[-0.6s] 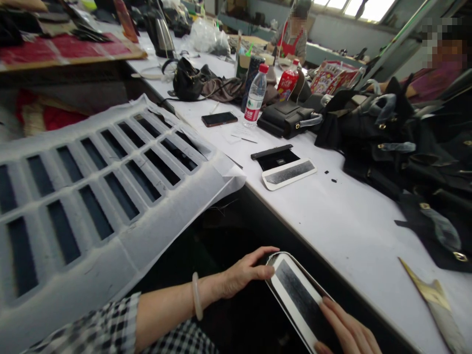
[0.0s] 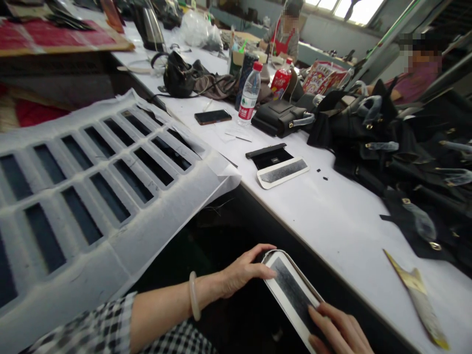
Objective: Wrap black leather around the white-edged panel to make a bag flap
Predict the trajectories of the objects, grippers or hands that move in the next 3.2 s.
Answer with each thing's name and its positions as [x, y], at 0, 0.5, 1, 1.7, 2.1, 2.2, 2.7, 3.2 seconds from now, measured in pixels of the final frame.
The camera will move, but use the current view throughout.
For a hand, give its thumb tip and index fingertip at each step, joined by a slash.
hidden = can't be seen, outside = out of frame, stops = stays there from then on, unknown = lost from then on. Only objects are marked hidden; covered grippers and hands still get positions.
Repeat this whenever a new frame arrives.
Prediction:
white-edged oblong panel with grey centre: [299, 300] [295, 294] [295, 295] [301, 304] [305, 310] [306, 313] [312, 310] [300, 302]
black leather bag piece: [265, 315] [262, 306] [261, 302] [262, 304] [262, 307] [261, 309] [258, 304] [255, 297]
left hand: [274, 276]/[278, 250] [275, 275]/[277, 249] [276, 271]/[277, 248] [286, 266]/[286, 258] [288, 253]/[292, 257] [289, 253]/[294, 258] [260, 249]/[268, 253] [266, 249]/[277, 253]

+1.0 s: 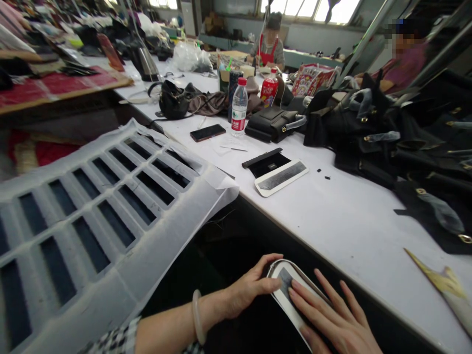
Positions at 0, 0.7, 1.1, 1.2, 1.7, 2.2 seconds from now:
white-edged oblong panel with grey centre: [305, 311] [312, 321] [318, 328] [320, 331] [324, 328] [312, 319]
left hand: [280, 286]/[282, 259] [292, 278]/[292, 269] [293, 263]/[299, 268] [294, 264]/[301, 268] [265, 261]/[275, 264] [270, 261]/[283, 264]
right hand: [299, 325]/[287, 290] [296, 325]/[284, 290] [297, 324]/[284, 290] [298, 320]/[285, 284] [297, 310]/[282, 282] [281, 299]/[271, 276]

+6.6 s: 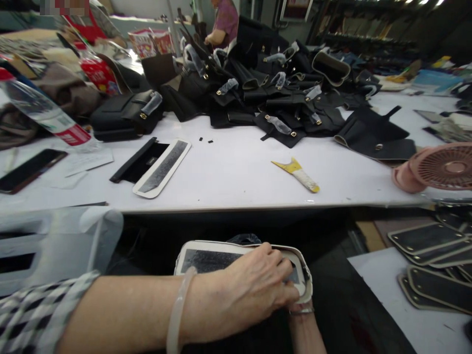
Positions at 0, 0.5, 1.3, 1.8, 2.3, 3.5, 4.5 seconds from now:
white-edged oblong panel with grey centre: [242, 269] [239, 270] [236, 268] [233, 269] [237, 268] [233, 272] [233, 269]
black leather bag piece: [254, 329] [276, 327] [214, 324] [212, 324] [247, 325] [237, 311] [241, 309]
left hand: [283, 295]/[287, 296] [274, 290]/[285, 282] [259, 294]/[268, 291] [256, 283]/[278, 278] [288, 293]/[284, 283] [291, 251]/[299, 254] [294, 254]/[305, 265]

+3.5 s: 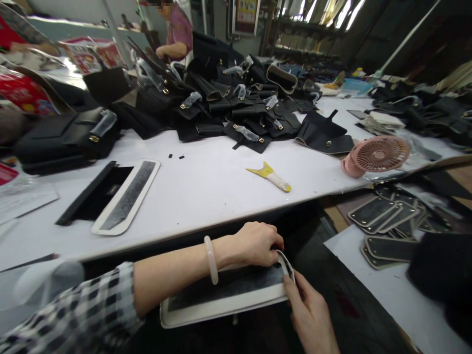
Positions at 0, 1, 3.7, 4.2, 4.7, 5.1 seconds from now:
white-edged oblong panel with grey centre: [225, 292] [225, 290] [274, 284] [248, 289] [213, 296] [210, 298]
black leather bag piece: [236, 332] [240, 329] hidden hidden [193, 344] [192, 347]
left hand: [276, 254]/[283, 254] [279, 256]/[290, 263] [275, 261]/[286, 261] [169, 247]/[180, 238] [167, 271]/[195, 270] [165, 273]/[193, 273]
right hand: [284, 276]/[281, 266] [287, 275]/[281, 262] [275, 266]/[286, 277] unknown

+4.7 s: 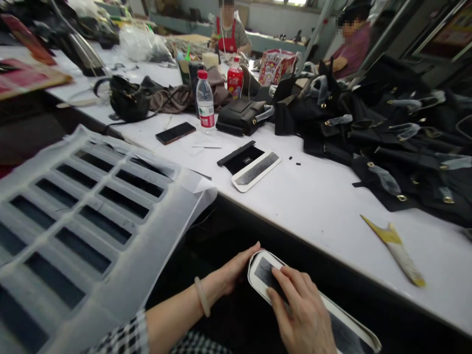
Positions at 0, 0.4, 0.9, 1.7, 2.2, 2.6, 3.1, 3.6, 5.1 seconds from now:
white-edged oblong panel with grey centre: [306, 305] [302, 303] [293, 298] [283, 296] [283, 290] [279, 289] [279, 287] [278, 287] [296, 301]
black leather bag piece: [262, 315] [261, 316] [257, 311] [256, 300] [255, 289] [252, 287] [251, 285] [250, 293] [253, 310]
left hand: [258, 243]/[271, 261] [257, 243]/[269, 262] [256, 252]/[267, 255] [259, 287]/[265, 283] [267, 277]/[273, 274] [268, 269]/[275, 270] [259, 273]/[264, 269] [248, 258]/[251, 255] [252, 255]/[261, 260]
right hand: [273, 287]/[271, 270] [271, 283]/[263, 266] [267, 281]/[262, 270] [262, 278]/[260, 268] [263, 280]/[261, 266] [261, 277]/[258, 260] [263, 281]/[253, 265] [261, 280]/[250, 267] [258, 276]/[260, 265]

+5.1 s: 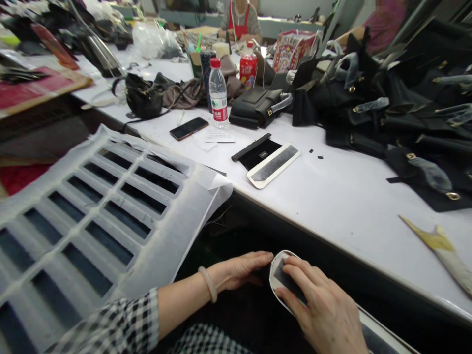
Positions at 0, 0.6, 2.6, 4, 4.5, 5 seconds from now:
white-edged oblong panel with grey centre: [328, 314] [333, 315] hidden hidden [348, 330] [335, 323]
black leather bag piece: [277, 317] [276, 316] hidden hidden [311, 349] outside

